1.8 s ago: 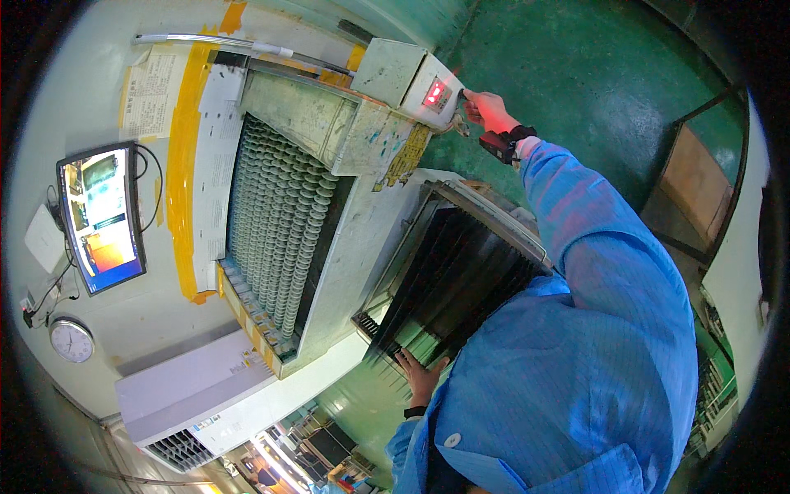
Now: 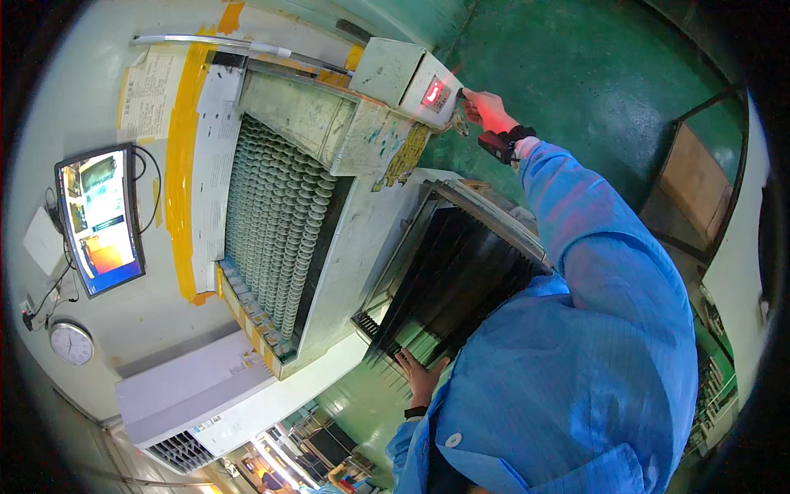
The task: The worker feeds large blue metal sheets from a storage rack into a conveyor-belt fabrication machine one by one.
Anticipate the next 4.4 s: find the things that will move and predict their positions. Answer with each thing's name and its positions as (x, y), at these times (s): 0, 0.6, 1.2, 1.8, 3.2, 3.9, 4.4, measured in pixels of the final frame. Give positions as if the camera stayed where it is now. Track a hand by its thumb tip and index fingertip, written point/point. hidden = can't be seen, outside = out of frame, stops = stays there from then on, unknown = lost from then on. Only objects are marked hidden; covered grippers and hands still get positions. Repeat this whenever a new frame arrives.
large blue metal sheet: hidden hidden hidden (410, 281) (253, 275) (271, 232) (261, 213)
left hand: (447, 361)/(401, 351) (446, 360)/(400, 351) (447, 359)/(401, 348) (451, 355)/(405, 348) (420, 353)/(395, 348) (493, 395)/(499, 397) (521, 386)/(530, 380)
right hand: (464, 88)/(467, 97) (464, 88)/(467, 98) (471, 103)/(471, 117) (406, 229)/(414, 212) (287, 236)/(267, 223) (293, 207)/(301, 205) (282, 185)/(289, 194)

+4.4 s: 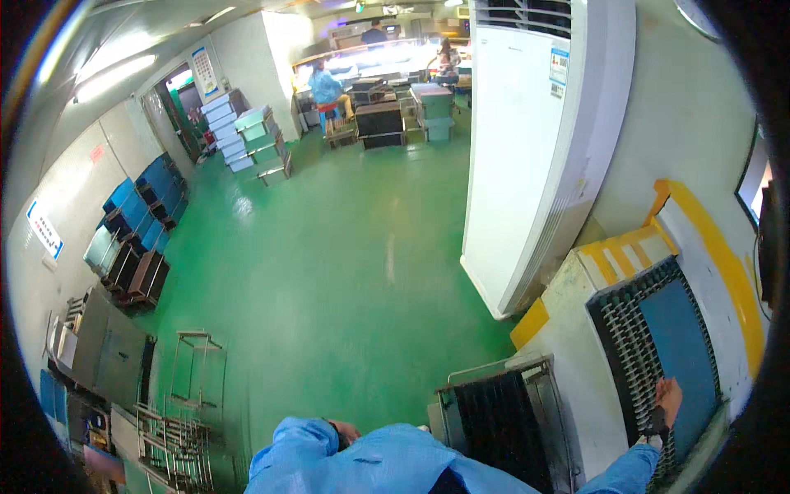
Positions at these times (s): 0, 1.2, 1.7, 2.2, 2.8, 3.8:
large blue metal sheet: (681, 352) (691, 350) (701, 344) stops
large blue metal sheet: hidden hidden hidden (537, 427) (553, 425) (543, 425)
left hand: (364, 444)/(359, 444) (368, 440)/(367, 437) (382, 430)/(378, 427) (369, 427)/(374, 427) (342, 440)/(346, 438) (321, 452)/(326, 455)
right hand: (675, 379)/(667, 378) (673, 362)/(676, 359) (556, 442)/(563, 443) (555, 439)/(560, 444) (562, 444)/(572, 445) (552, 443)/(565, 444)

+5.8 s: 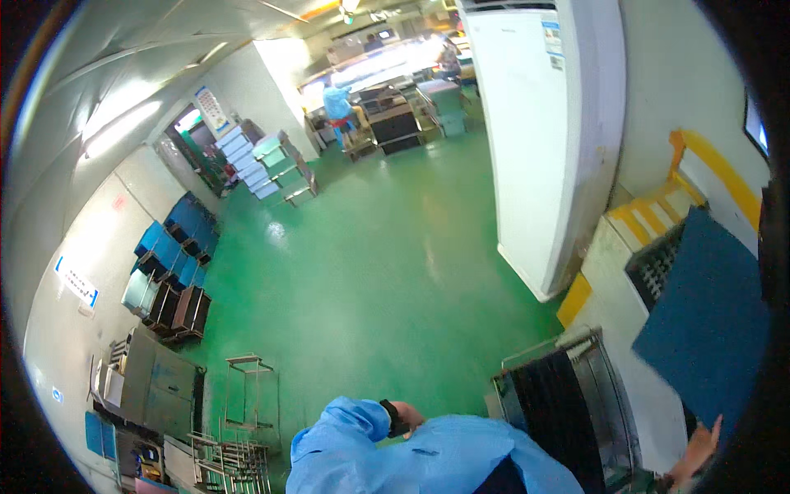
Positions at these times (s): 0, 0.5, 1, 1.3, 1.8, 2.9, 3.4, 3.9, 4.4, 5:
large blue metal sheet: hidden (718, 345) (723, 328) (718, 316) stops
left hand: (405, 436)/(417, 434) (399, 429)/(401, 425) (394, 425)/(392, 424) (392, 426)/(390, 425) (395, 439)/(391, 440) outside unknown

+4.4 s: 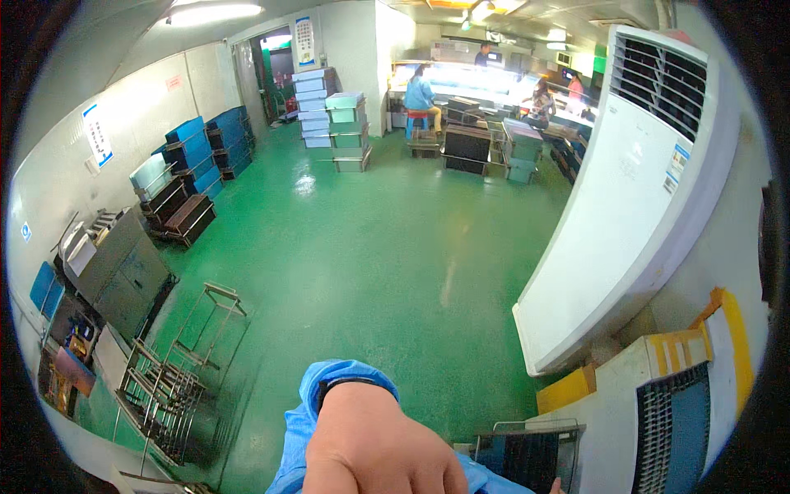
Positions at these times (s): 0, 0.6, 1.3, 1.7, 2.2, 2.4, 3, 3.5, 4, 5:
left hand: outside outside (425, 440)/(447, 417) (489, 419)/(553, 414) (530, 458)/(538, 465) (445, 445)/(453, 451) (317, 486)/outside (289, 470)/outside (478, 402)/(482, 397) (367, 464)/(368, 464)
right hand: (564, 442)/(566, 443) (543, 391)/(544, 394) (528, 369)/(529, 377) (556, 409)/(553, 419) (568, 485)/outside (569, 485)/outside (568, 482)/outside (566, 484)/outside (562, 483)/outside outside

